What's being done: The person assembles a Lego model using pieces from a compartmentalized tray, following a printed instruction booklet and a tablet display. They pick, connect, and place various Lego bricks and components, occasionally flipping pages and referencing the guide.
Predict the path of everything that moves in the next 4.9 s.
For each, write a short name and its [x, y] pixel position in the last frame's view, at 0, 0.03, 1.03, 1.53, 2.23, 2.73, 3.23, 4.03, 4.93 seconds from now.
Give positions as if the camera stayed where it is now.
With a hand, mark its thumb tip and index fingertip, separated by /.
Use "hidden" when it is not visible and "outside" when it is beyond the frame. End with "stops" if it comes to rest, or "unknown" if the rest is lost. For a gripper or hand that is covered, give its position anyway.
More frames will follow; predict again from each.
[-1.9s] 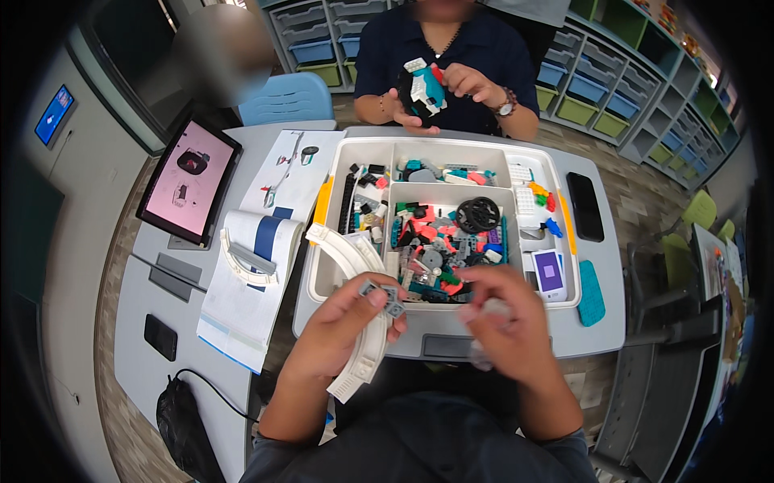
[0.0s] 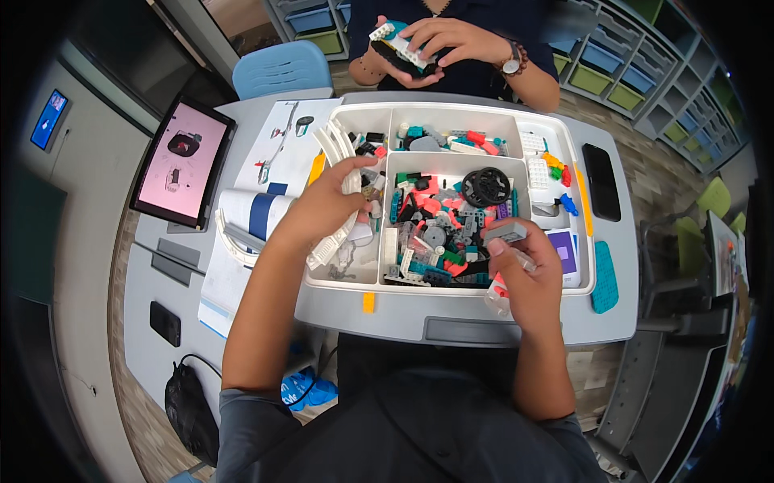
bunch of white curved track pieces: [346, 193] [348, 194] [367, 166] [359, 202] stops
coral and white brick assembly: [499, 290] [499, 291] [507, 278] [514, 286] [475, 294] [439, 300] [474, 268] [476, 255] [392, 272]
gray rectangular brick: [504, 233] [502, 234] [508, 223] [515, 233] [397, 287] [355, 259] [358, 268] [363, 283] hidden
left hand: [365, 204]/[379, 164] [367, 205]/[381, 166] [387, 202]/[381, 164] [291, 246]/[307, 229] [388, 299]/[392, 248] [365, 273]/[361, 233] [384, 258]/[385, 236] [353, 253]/[358, 252] [384, 279]/[387, 262]
right hand: [492, 244]/[494, 228] [490, 245]/[492, 228] [496, 233]/[496, 225] [504, 243]/[504, 227] [415, 296]/[385, 270] [432, 269]/[439, 224] [496, 225]/[477, 193] [485, 240]/[477, 196] [414, 275]/[406, 234]

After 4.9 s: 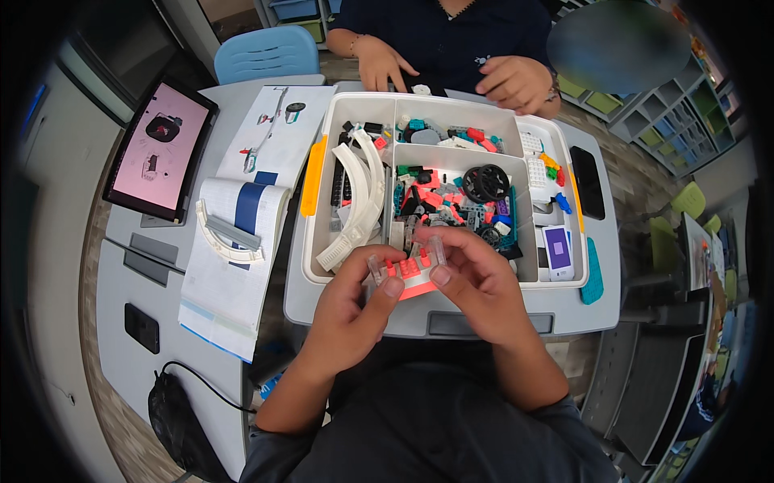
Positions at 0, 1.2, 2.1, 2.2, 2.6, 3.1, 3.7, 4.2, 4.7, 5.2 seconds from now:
coral and white brick assembly: [409, 273] [410, 329] [425, 292] [428, 293] [431, 294] [466, 298] [548, 249] [547, 256] stops
gray rectangular brick: hidden hidden hidden hidden hidden [422, 305] hidden hidden hidden [525, 235]
purple and blue cards: [558, 249] [558, 249] [558, 249] [558, 249] [550, 249] [603, 245] [628, 323] [623, 317] [625, 317] [626, 283]
small transparent piece: [434, 251] [424, 304] [558, 297] [574, 301] hidden hidden hidden hidden hidden hidden
left hand: [401, 280]/[400, 263] [385, 308]/[401, 287] [384, 265]/[437, 277] [387, 265]/[440, 278] [412, 288]/[430, 270] [461, 316]/[460, 270] [538, 260]/[535, 234] [536, 270]/[534, 243] [529, 265]/[530, 241] [549, 250]/[542, 224]
right hand: [432, 275]/[423, 234] [446, 320]/[445, 292] [565, 302]/[556, 284] [585, 294]/[577, 284] [560, 259]/[557, 228] [615, 254]/[618, 241] [638, 329]/[643, 324] [633, 322]/[636, 318] [636, 322]/[639, 318] [639, 297]/[635, 294]

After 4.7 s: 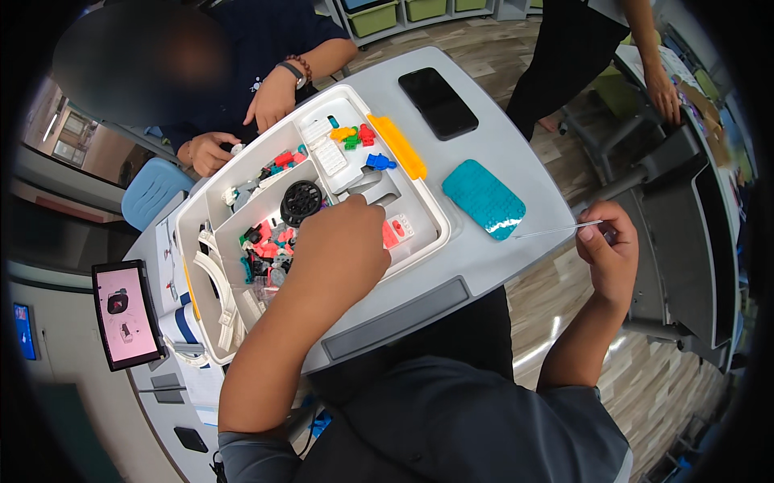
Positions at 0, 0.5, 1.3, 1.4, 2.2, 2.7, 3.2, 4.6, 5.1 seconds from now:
gray rectangular brick: hidden [303, 254] hidden hidden [337, 352] [349, 350] [342, 353] [266, 320] [267, 312]
purple and blue cards: [560, 229] [526, 193] [390, 334] [394, 318] [413, 212] [426, 210] [425, 211] [411, 255] [411, 255]
left hand: [380, 252]/[370, 226] [349, 245]/[334, 220] [384, 342]/[392, 325] [380, 324]/[382, 304] [362, 358]/[368, 338] [376, 356]/[382, 336] [366, 358]/[375, 343] [275, 333]/[248, 278] [282, 326]/[255, 290]
right hand: [580, 228]/[585, 218] [557, 198]/[550, 197] [417, 323]/[415, 314] [427, 309]/[428, 301] [451, 171]/[440, 166] [419, 198]/[413, 180] [423, 206]/[416, 185] [399, 189]/[390, 181] [322, 293]/[300, 283]

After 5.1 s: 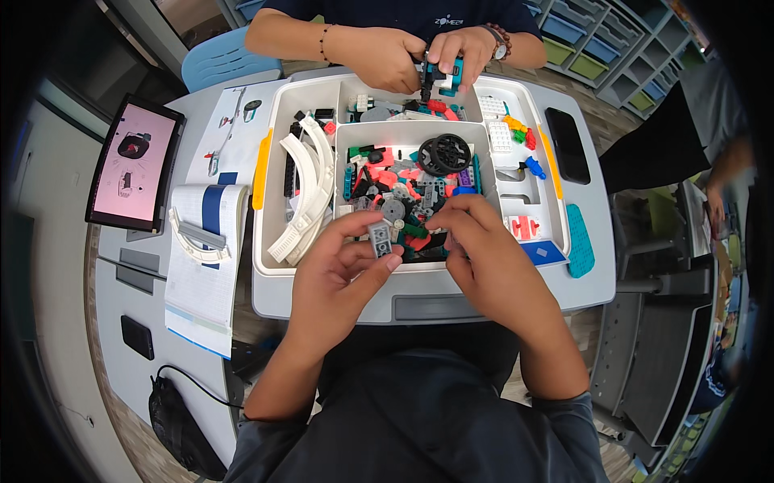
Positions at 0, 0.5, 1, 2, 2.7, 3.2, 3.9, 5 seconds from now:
gray rectangular brick: [381, 239] [392, 243] [427, 288] [407, 302] [285, 245] [301, 252] [258, 247] [331, 259]
tiny gray piece: hidden hidden hidden hidden [620, 256] [586, 247] [540, 235] [460, 267]
left hand: [391, 262]/[378, 209] [398, 258]/[388, 219] [427, 298]/[433, 262] [411, 322]/[415, 284] [248, 229]/[292, 220] [262, 241]/[306, 236] [232, 235]/[274, 251] [377, 264]/[370, 238]
right hand: [450, 248]/[439, 227] [451, 244]/[439, 223] [427, 308]/[439, 282] [427, 328]/[432, 298] [632, 258]/[621, 245] [592, 249]/[580, 239] [535, 240]/[545, 224] [456, 284]/[459, 255]

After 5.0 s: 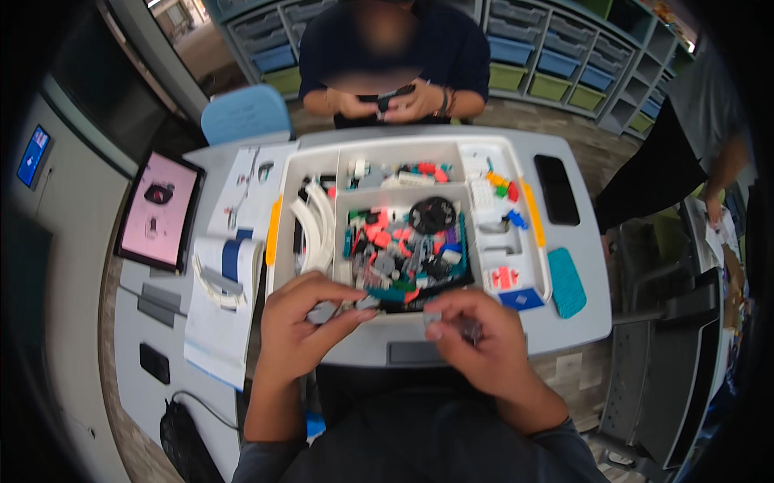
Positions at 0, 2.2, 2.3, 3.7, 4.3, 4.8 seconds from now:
gray rectangular brick: [324, 313] [324, 261] [334, 249] hidden [367, 254] hidden
left hand: [363, 316]/[355, 296] [347, 256]/[353, 230] [353, 246]/[358, 220] [370, 268]/[379, 243] [297, 323]/[279, 285] [297, 334]/[298, 303]
right hand: [429, 333]/[430, 309] [406, 334]/[402, 304] [410, 341]/[406, 312] [401, 269]/[400, 234] [541, 304]/[548, 284] [504, 210]/[493, 179]

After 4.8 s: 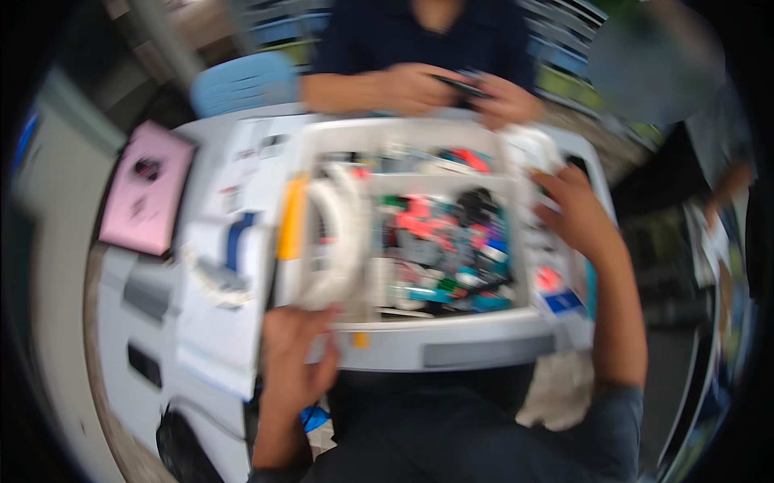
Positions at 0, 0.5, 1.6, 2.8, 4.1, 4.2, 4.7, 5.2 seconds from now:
small red brick: [552, 193] [552, 193] [552, 193] [552, 193] [565, 194] [570, 192] [463, 346] [255, 271]
left hand: [325, 338]/[334, 304] [256, 326]/[248, 300] [253, 295]/[224, 267] [252, 233]/[243, 233] [213, 283]/[205, 270] [209, 287]/[203, 274] [453, 354]/[461, 324] [263, 284]/[263, 267]
right hand: [544, 210]/[538, 178] [601, 260]/[599, 245] [628, 281]/[623, 270] [616, 258]/[614, 250] [557, 200]/[561, 186] [565, 205]/[571, 191] [478, 349]/[481, 332] [522, 328]/[530, 301]

